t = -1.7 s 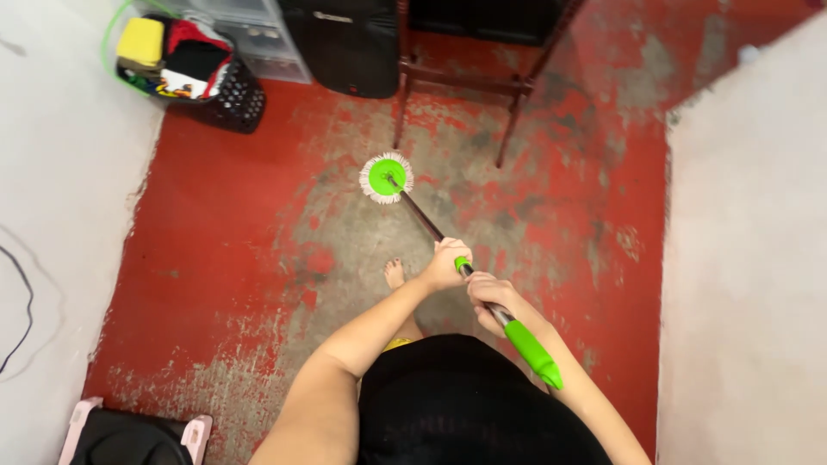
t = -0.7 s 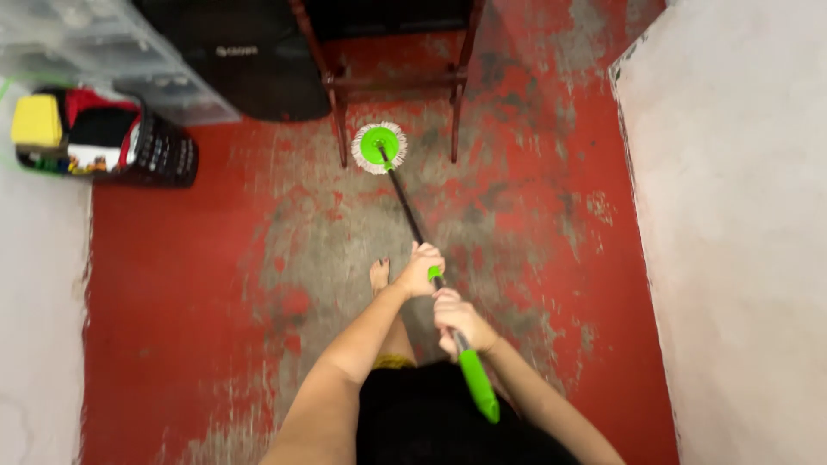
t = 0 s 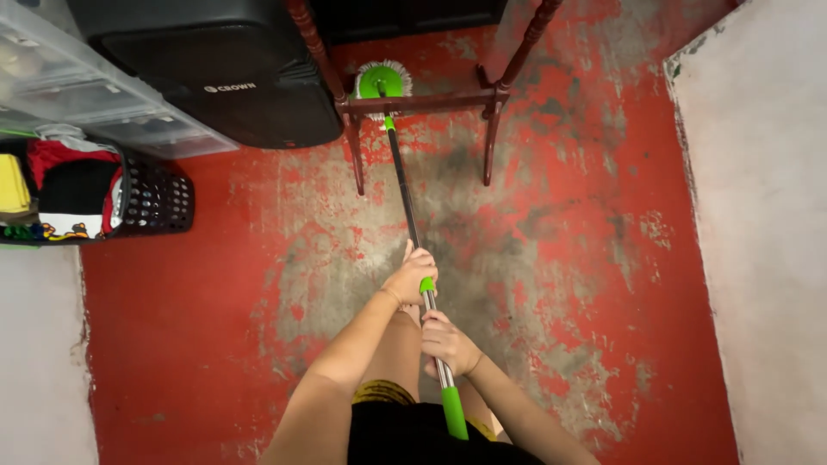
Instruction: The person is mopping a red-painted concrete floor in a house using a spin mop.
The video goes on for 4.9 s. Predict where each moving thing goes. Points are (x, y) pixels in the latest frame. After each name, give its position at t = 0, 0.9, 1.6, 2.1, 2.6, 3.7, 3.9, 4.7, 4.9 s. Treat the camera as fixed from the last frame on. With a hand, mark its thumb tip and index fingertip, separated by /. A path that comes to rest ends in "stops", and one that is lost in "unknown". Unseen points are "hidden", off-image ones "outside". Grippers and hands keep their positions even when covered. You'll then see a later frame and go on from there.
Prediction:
green spin mop: (412, 232) outside outside outside outside outside outside outside outside
left hand: (435, 293)/(430, 283) outside/(549, 460) outside outside outside outside outside outside outside
right hand: (432, 360)/(434, 354) outside outside outside outside outside outside outside outside

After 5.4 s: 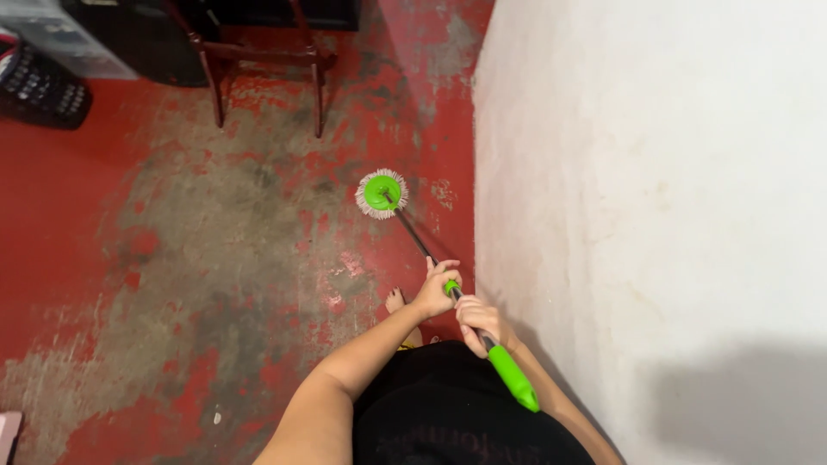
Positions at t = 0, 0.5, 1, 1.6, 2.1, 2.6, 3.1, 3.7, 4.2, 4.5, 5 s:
green spin mop: (426, 252) (407, 194) (365, 86) outside outside outside outside outside outside outside outside
left hand: (461, 295)/(458, 287) (437, 243)/(435, 235) (392, 145)/(391, 139) (383, 48)/(379, 39) (398, 5)/outside outside outside outside outside outside outside
right hand: (464, 325)/(468, 331) (435, 261)/(438, 262) (375, 132)/(378, 129) (364, 15)/(368, 8) outside outside outside outside outside outside outside

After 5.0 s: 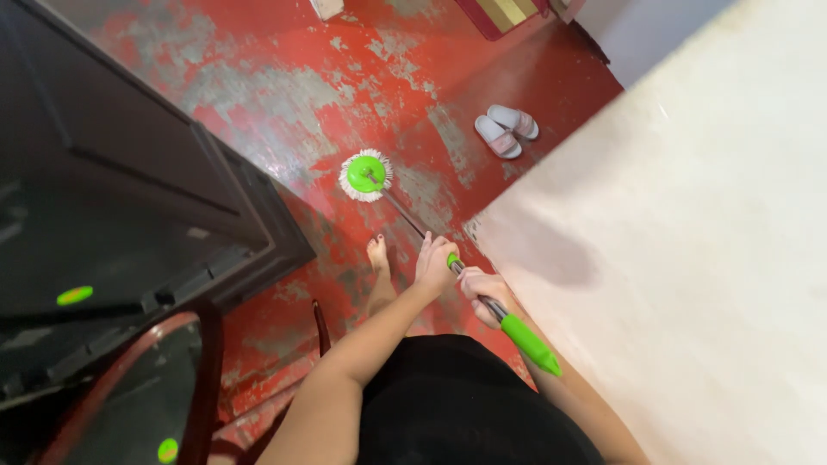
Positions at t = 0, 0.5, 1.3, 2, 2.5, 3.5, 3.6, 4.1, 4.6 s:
green spin mop: (419, 229) (334, 101) (309, 52) (403, 165) (398, 99) outside outside (376, 56) outside
left hand: (462, 264)/(455, 260) (376, 151)/(369, 139) (356, 105)/(349, 96) (450, 223)/(444, 212) (432, 170)/(430, 158) (378, 45)/(381, 37) (379, 61)/(381, 51) (393, 131)/(393, 121) (381, 52)/(382, 45)
right hand: (470, 301)/(479, 301) (367, 153)/(368, 148) (339, 89)/(338, 84) (455, 232)/(454, 230) (426, 151)/(428, 149) outside (360, 19)/(359, 15) (366, 91)/(369, 90) outside

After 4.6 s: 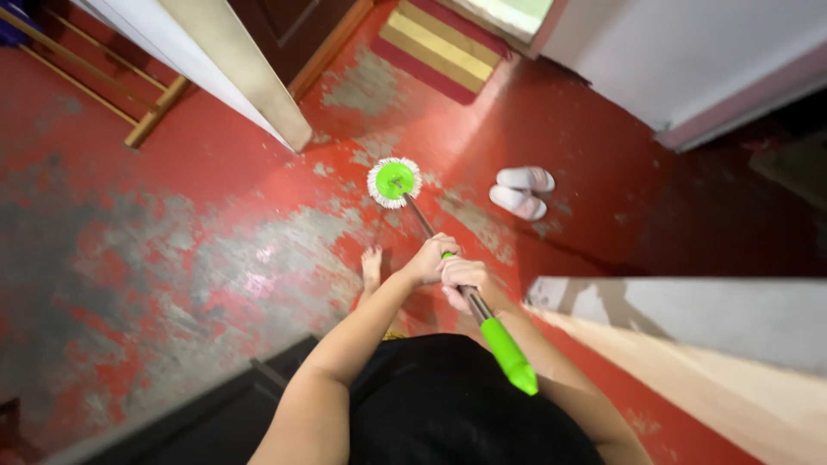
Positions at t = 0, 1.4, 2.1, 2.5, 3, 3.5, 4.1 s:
green spin mop: (428, 229) (354, 107) (341, 130) (312, 64) (292, 62) (258, 147) (327, 99)
left hand: (458, 270)/(455, 260) (386, 154)/(386, 147) (374, 183)/(373, 179) (336, 127)/(333, 122) (311, 125)/(308, 121) (250, 216)/(251, 209) (316, 160)/(316, 155)
right hand: (445, 287)/(452, 288) (364, 146)/(363, 149) (347, 174)/(347, 175) (290, 101)/(295, 102) (261, 103)/(260, 97) (173, 188)/(174, 186) (263, 129)/(265, 127)

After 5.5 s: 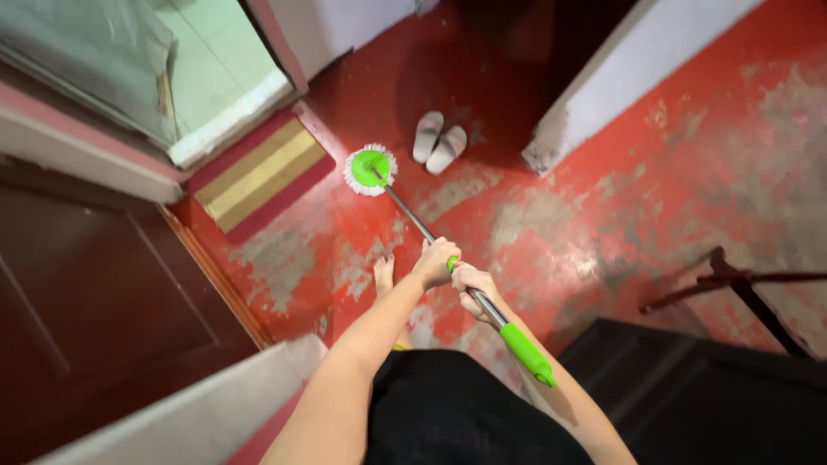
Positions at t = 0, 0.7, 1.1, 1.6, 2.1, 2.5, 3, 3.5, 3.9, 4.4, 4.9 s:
green spin mop: (424, 230) (360, 138) (440, 251) (523, 354) (522, 269) (501, 178) (480, 132) (512, 262) (530, 334) (544, 233) (549, 177)
white and pink slipper: (447, 150) (447, 150) (447, 150) (447, 150) (447, 150) (479, 72) (485, 54) (455, 107) stops
white and pink slipper: (428, 136) (428, 136) (428, 136) (428, 136) (428, 136) (450, 57) (451, 24) (418, 80) stops
left hand: (460, 266)/(455, 266) (394, 183)/(390, 180) (472, 299)/(466, 294) (549, 413)/(539, 403) (548, 315)/(544, 313) (528, 223)/(521, 221) (499, 176)/(494, 175) (528, 319)/(523, 312) (537, 396)/(535, 387) (546, 284)/(544, 279) (533, 226)/(536, 221)
right hand: (461, 293)/(463, 291) (386, 185)/(386, 181) (470, 329)/(475, 325) (562, 461)/(565, 463) (560, 344)/(563, 348) (533, 229)/(535, 233) (504, 174)/(504, 175) (528, 345)/(534, 345) (534, 433)/(539, 434) (542, 302)/(552, 303) (533, 240)/(544, 237)

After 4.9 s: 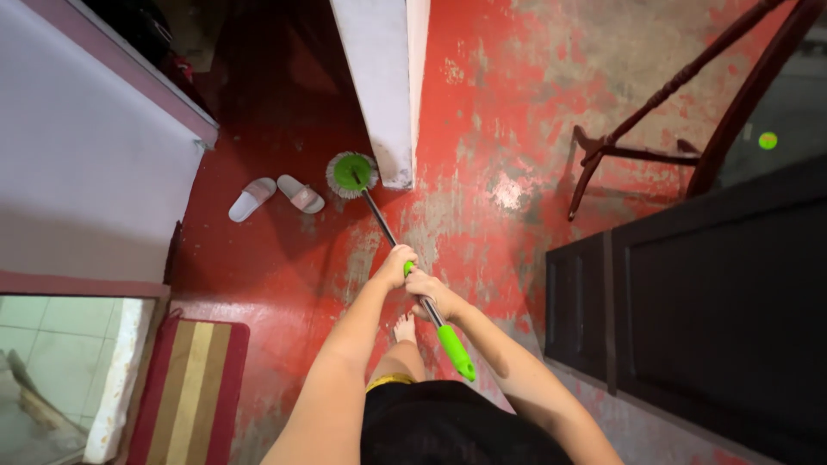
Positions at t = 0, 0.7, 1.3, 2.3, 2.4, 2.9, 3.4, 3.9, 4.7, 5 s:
green spin mop: (389, 235) (498, 393) (477, 335) outside outside outside outside outside outside outside
left hand: (417, 271)/(416, 265) (542, 435)/(537, 427) (514, 371)/(512, 366) outside outside outside outside outside outside outside
right hand: (414, 307)/(419, 297) outside (524, 425)/(526, 421) outside outside outside outside outside outside outside

